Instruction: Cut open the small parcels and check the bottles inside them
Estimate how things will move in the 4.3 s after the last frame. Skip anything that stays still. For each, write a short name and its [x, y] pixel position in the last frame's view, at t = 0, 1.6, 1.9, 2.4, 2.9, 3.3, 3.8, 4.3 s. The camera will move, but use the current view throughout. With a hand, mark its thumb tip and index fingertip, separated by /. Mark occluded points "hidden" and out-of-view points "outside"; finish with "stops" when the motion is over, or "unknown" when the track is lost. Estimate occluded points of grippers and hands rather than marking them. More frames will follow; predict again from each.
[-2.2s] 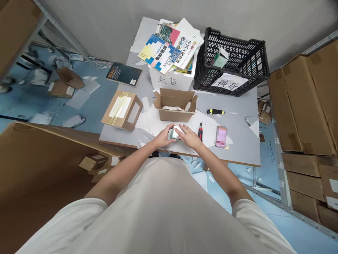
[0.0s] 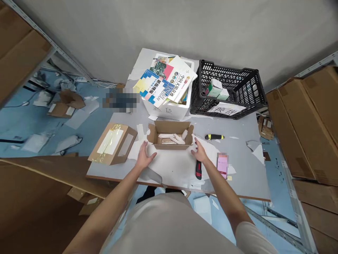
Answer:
opened cardboard box with paper padding: [171, 135] [168, 157] [178, 166] outside outside [225, 212] stops
right hand: [192, 149]/[194, 138] [183, 173]/[185, 167] [184, 197]/[192, 186] outside outside outside [180, 161]/[181, 152] [116, 134]/[126, 126]

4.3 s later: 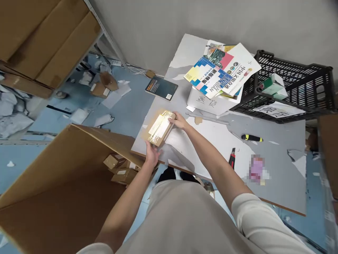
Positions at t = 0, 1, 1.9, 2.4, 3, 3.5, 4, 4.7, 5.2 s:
small parcel with yellow tape and white labels: [160, 128] [212, 153] [210, 154] [208, 154] [213, 156] [211, 151] [211, 156] [207, 154] [211, 155]
right hand: [166, 119]/[171, 112] [226, 175]/[229, 166] [229, 163]/[223, 159] [223, 175]/[224, 164] [236, 164]/[229, 165] [231, 167]/[229, 157] [231, 162]/[226, 164] [223, 173]/[225, 161] [234, 163]/[226, 162]

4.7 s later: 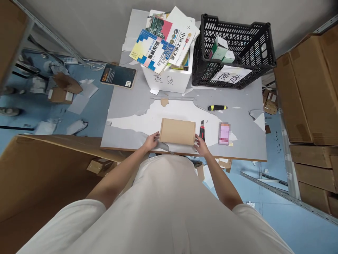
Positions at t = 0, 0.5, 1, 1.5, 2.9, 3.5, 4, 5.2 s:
small parcel with yellow tape and white labels: [177, 132] [179, 131] [179, 129] [180, 129] [180, 129] [181, 129] [183, 130] [174, 124]
red and black utility knife: [202, 131] [202, 131] [202, 131] [200, 120] [207, 135] [216, 140] [208, 141] [198, 128]
left hand: [160, 139]/[160, 132] [166, 135]/[164, 130] [167, 133]/[162, 125] [170, 138]/[174, 134] [172, 138]/[175, 135] [174, 139]/[175, 136] [179, 141]/[182, 118] [171, 134]/[169, 114]
right hand: [192, 144]/[194, 134] [196, 132]/[192, 134] [199, 138]/[206, 133] [199, 129]/[200, 116] [222, 140]/[208, 134] [219, 147]/[219, 137] [210, 146]/[210, 138] [200, 134]/[199, 126]

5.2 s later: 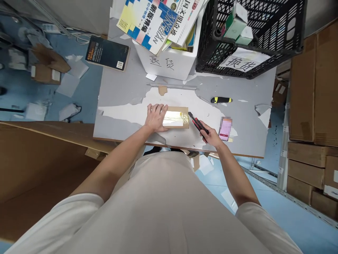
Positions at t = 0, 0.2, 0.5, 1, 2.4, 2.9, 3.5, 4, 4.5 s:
red and black utility knife: [199, 125] [199, 127] [199, 132] [208, 134] [192, 126] [194, 131] [196, 129] [195, 133] [197, 136]
left hand: [168, 129]/[168, 106] [168, 128]/[167, 106] [168, 128]/[167, 106] [170, 130]/[167, 106] [163, 123]/[161, 117] [163, 109]/[162, 104] [158, 126]/[160, 103] [162, 128]/[162, 103] [162, 127]/[161, 103]
right hand: [200, 131]/[199, 121] [201, 133]/[200, 123] [202, 140]/[201, 129] [210, 140]/[211, 130] [191, 130]/[190, 128] [193, 133]/[192, 131] [195, 134]/[197, 129] [194, 136]/[198, 128] [196, 143]/[198, 133]

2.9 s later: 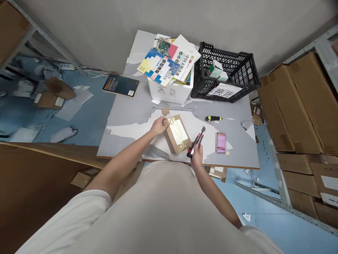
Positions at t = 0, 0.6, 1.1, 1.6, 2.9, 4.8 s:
left hand: [169, 125]/[167, 122] [164, 140]/[166, 121] [168, 142]/[167, 120] [168, 141]/[167, 121] [164, 142]/[156, 124] [163, 143]/[161, 137]
right hand: [196, 143]/[195, 143] [198, 145]/[198, 141] [197, 147]/[199, 141] [200, 153]/[200, 144] [194, 142]/[193, 142] unknown

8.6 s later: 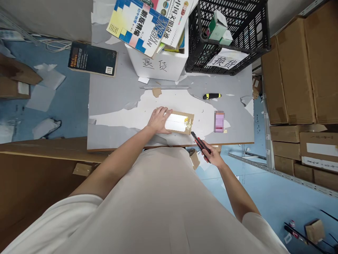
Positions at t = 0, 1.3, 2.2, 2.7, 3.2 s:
small parcel with yellow tape and white labels: [177, 122] [171, 120] [168, 120] stops
red and black utility knife: [201, 145] [187, 136] [191, 133] [192, 133] [189, 143]
left hand: [170, 133]/[172, 111] [164, 111]/[159, 100] [162, 132]/[163, 109] stops
right hand: [202, 150]/[201, 141] [188, 135]/[186, 134] [192, 135]/[195, 126] [192, 138]/[192, 128] [189, 148]/[189, 137]

